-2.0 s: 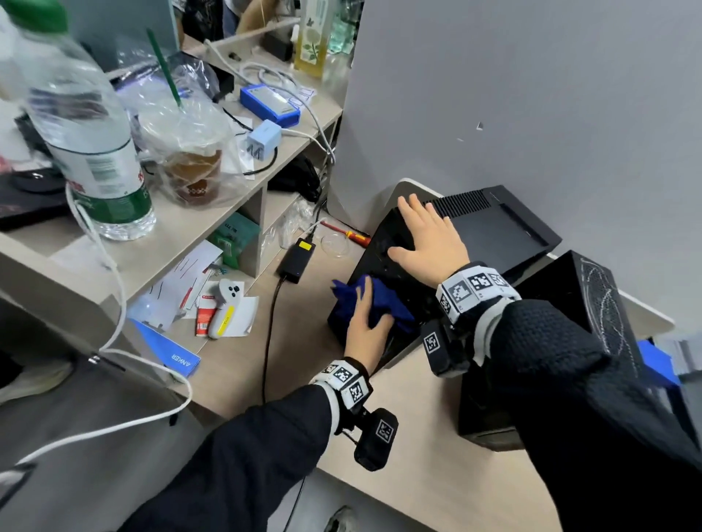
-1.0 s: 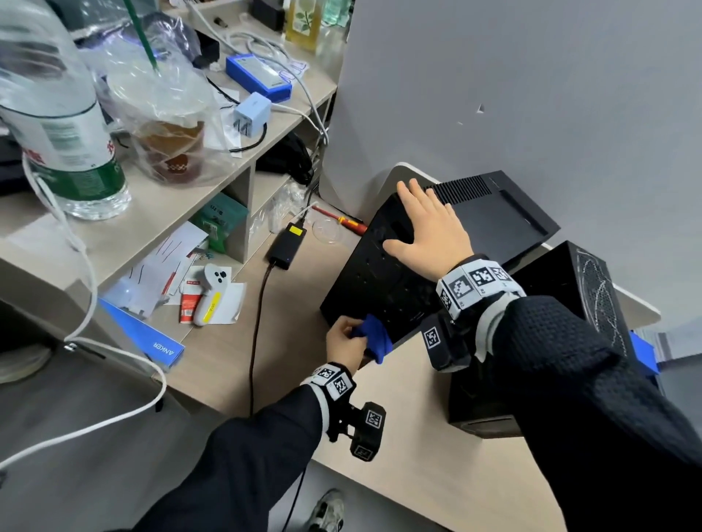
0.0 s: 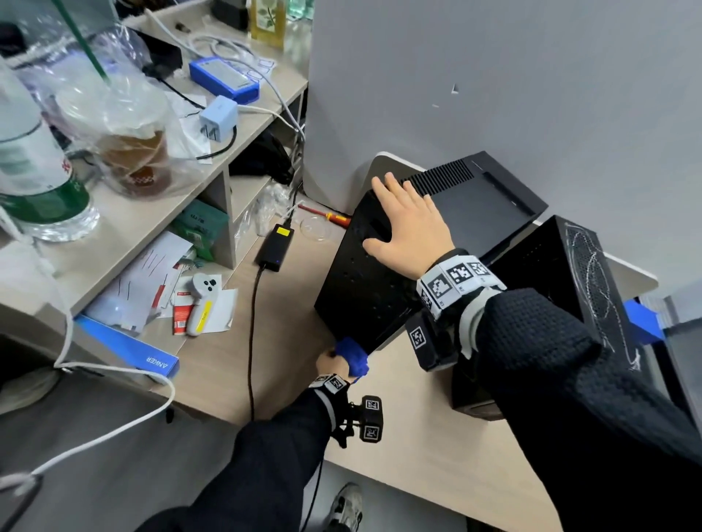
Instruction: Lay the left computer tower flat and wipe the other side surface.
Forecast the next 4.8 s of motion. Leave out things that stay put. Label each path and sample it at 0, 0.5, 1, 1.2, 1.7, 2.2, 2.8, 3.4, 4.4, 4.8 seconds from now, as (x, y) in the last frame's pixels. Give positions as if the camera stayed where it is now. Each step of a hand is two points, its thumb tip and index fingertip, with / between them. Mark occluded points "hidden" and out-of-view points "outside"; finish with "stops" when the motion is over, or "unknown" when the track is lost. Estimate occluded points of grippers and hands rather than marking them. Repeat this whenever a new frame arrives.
blue cloth: (352, 355) (311, 295) (319, 254) (308, 310) (331, 291) (341, 311) (332, 290) (327, 288) (356, 180) (420, 161)
large black computer tower with handle: (426, 243) (426, 244) (424, 242) (424, 241) (425, 241) (424, 241) (428, 241) (426, 245) (438, 254) (440, 249)
left hand: (343, 345)/(347, 357) (312, 308)/(308, 299) (312, 281)/(318, 275) (327, 331)/(319, 325) (335, 306)/(337, 308) (356, 325)/(355, 325) (353, 311)/(352, 313) (356, 308)/(352, 306) (415, 207)/(382, 202) (413, 186)/(411, 172)
right hand: (369, 239)/(377, 175) (368, 240)/(377, 177) (367, 230)/(376, 168) (367, 230)/(377, 169) (367, 228)/(376, 168) (368, 227)/(376, 168) (372, 224)/(376, 165) (371, 226)/(375, 169) (518, 213)/(517, 198) (502, 199)/(505, 198)

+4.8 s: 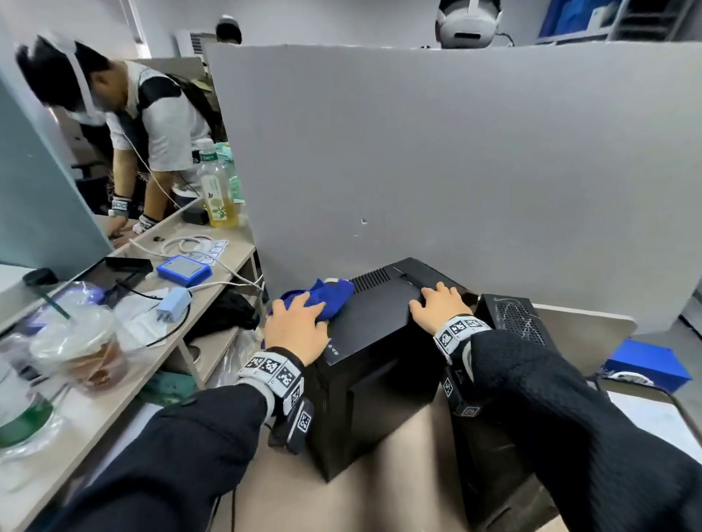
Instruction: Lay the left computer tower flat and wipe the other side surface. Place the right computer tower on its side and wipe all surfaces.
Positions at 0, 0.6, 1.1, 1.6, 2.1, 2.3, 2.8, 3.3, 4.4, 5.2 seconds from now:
blue cloth: (324, 296) (376, 328) (333, 340) (314, 363) (336, 350) (332, 348) (324, 312) (343, 311) (545, 346) (525, 311)
large black computer tower with handle: (371, 362) (367, 364) (366, 360) (350, 376) (349, 377) (348, 378) (375, 378) (355, 397) (338, 356) (338, 356)
slim black computer tower: (505, 422) (505, 422) (505, 422) (505, 422) (505, 422) (505, 422) (505, 422) (505, 422) (532, 412) (531, 401)
left hand: (321, 319)/(322, 305) (350, 398)/(369, 394) (301, 367)/(322, 381) (304, 331)/(305, 334) (310, 338)/(319, 322) (307, 341)/(315, 320) (307, 300)/(324, 285) (333, 290)/(357, 295) (555, 374)/(509, 335) (523, 355)/(489, 299)
right hand: (414, 301)/(423, 296) (429, 303)/(428, 298) (448, 309)/(436, 297) (451, 336)/(433, 334) (369, 317)/(388, 294) (376, 321)/(395, 294) (426, 393)/(419, 335) (357, 397)/(381, 367) (550, 363)/(547, 346) (527, 317)/(530, 310)

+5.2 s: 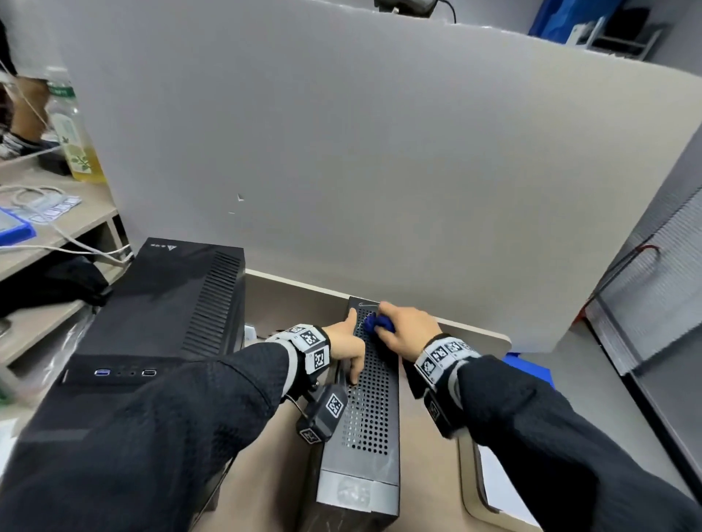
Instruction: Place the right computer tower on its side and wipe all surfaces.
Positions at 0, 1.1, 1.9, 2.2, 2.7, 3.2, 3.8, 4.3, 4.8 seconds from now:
blue cloth: (378, 324) (353, 306) (349, 340) (352, 335) (346, 362) (362, 420) (368, 405) (365, 472) (398, 497)
slim black computer tower: (360, 422) (354, 403) (349, 429) (346, 436) (345, 448) (349, 450) (350, 457) (350, 451) (354, 456)
left hand: (353, 374)/(346, 304) (353, 361)/(345, 350) (355, 409)/(335, 372) (354, 419)/(334, 367) (358, 433)/(335, 381) (340, 386)/(327, 382) (347, 383)/(339, 366) (343, 371)/(350, 358) (357, 390)/(364, 358)
right hand: (378, 330)/(384, 323) (352, 314)/(357, 306) (349, 351)/(354, 339) (349, 346)/(356, 336) (345, 373)/(350, 359) (362, 433)/(368, 414) (368, 420)/(374, 401) (368, 486)/(371, 461) (400, 507)/(405, 484)

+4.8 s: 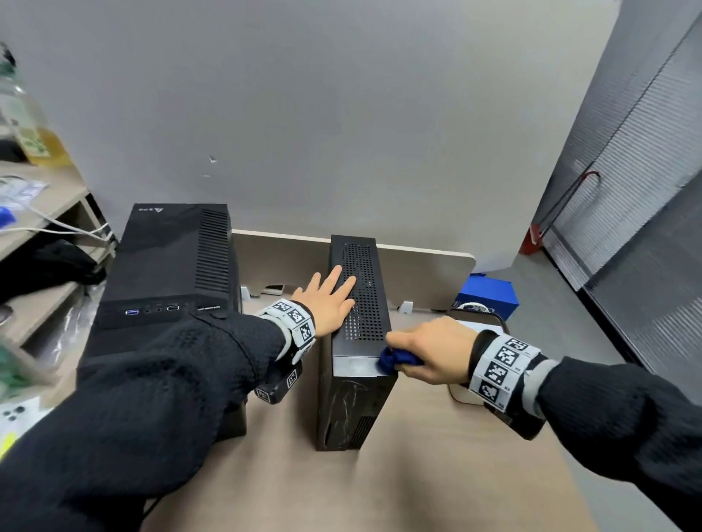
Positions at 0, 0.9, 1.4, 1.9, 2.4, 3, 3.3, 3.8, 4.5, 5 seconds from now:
blue cloth: (395, 359) (378, 273) (406, 273) (387, 289) (353, 314) (345, 279) (339, 292) (338, 275) (336, 251) (341, 298)
slim black computer tower: (356, 342) (365, 330) (383, 332) (374, 330) (358, 326) (364, 323) (354, 320) (344, 321) (347, 314) (348, 321)
left hand: (350, 300)/(352, 277) (353, 288)/(350, 274) (386, 293)/(343, 248) (368, 286)/(310, 249) (339, 262)/(307, 249) (357, 293)/(299, 251) (346, 294)/(290, 253) (330, 255)/(303, 233) (329, 260)/(310, 232) (331, 286)/(303, 236)
right hand: (397, 364)/(398, 349) (373, 279)/(383, 272) (398, 265)/(403, 267) (384, 283)/(381, 282) (352, 316)/(344, 306) (344, 278)/(341, 273) (337, 294)/(334, 288) (332, 265)/(332, 265) (336, 250)/(336, 252) (340, 284)/(342, 289)

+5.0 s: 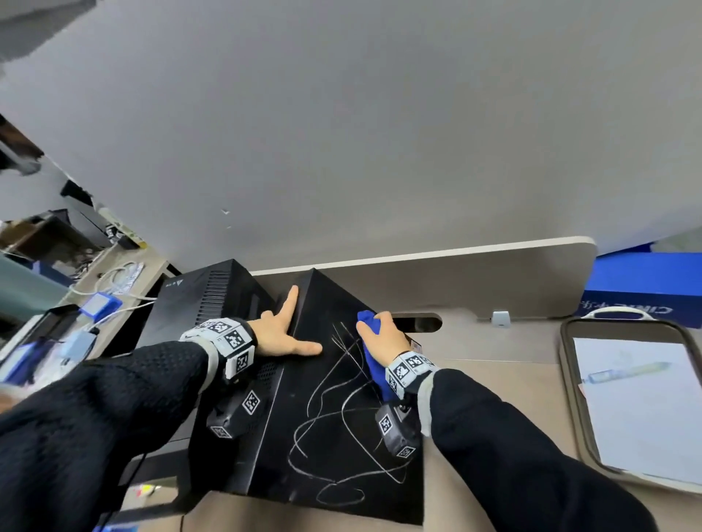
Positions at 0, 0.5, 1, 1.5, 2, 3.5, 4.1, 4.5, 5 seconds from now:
blue cloth: (371, 340) (391, 358) (471, 363) (403, 295) (381, 333) (399, 396) (397, 448) (367, 424) (366, 399)
slim black computer tower: (329, 406) (353, 409) (413, 420) (404, 437) (406, 431) (390, 439) (405, 457) (419, 444) (419, 444)
left hand: (329, 344)/(299, 281) (359, 377)/(332, 304) (437, 411)/(401, 299) (437, 406)/(358, 332) (433, 410)/(354, 347) (335, 449)/(336, 454) (345, 485)/(357, 491) (353, 463)/(329, 422) (357, 488)/(335, 417)
right hand: (364, 324)/(375, 326) (380, 349)/(386, 323) (465, 345)/(469, 328) (403, 297)/(409, 285) (387, 334)/(384, 326) (388, 394)/(400, 391) (395, 464)/(402, 439) (364, 429)/(371, 397) (367, 407)/(363, 390)

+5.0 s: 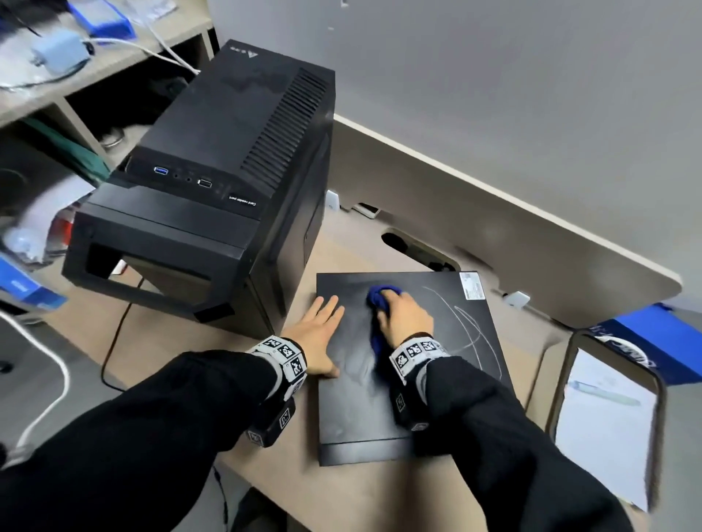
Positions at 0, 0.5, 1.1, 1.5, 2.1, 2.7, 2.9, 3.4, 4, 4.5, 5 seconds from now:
blue cloth: (381, 304) (385, 325) (367, 395) (398, 394) (402, 409) (396, 418) (481, 399) (476, 357) (410, 315) (394, 291) (413, 294)
left hand: (338, 372)/(340, 303) (333, 372)/(340, 303) (337, 375)/(342, 310) (332, 386)/(335, 319) (356, 389)/(362, 352) (391, 383)/(400, 348) (394, 389)/(404, 349) (383, 387)/(389, 317) (383, 383)/(383, 314) (387, 378)/(377, 303) (385, 379)/(378, 305)
right hand: (380, 311)/(380, 294) (382, 345)/(382, 302) (368, 378)/(371, 359) (404, 386)/(401, 369) (401, 432)/(398, 395) (402, 454)/(387, 407) (489, 417)/(485, 380) (463, 376)/(463, 342) (389, 370)/(388, 321) (394, 325)/(386, 290) (418, 333)/(409, 296)

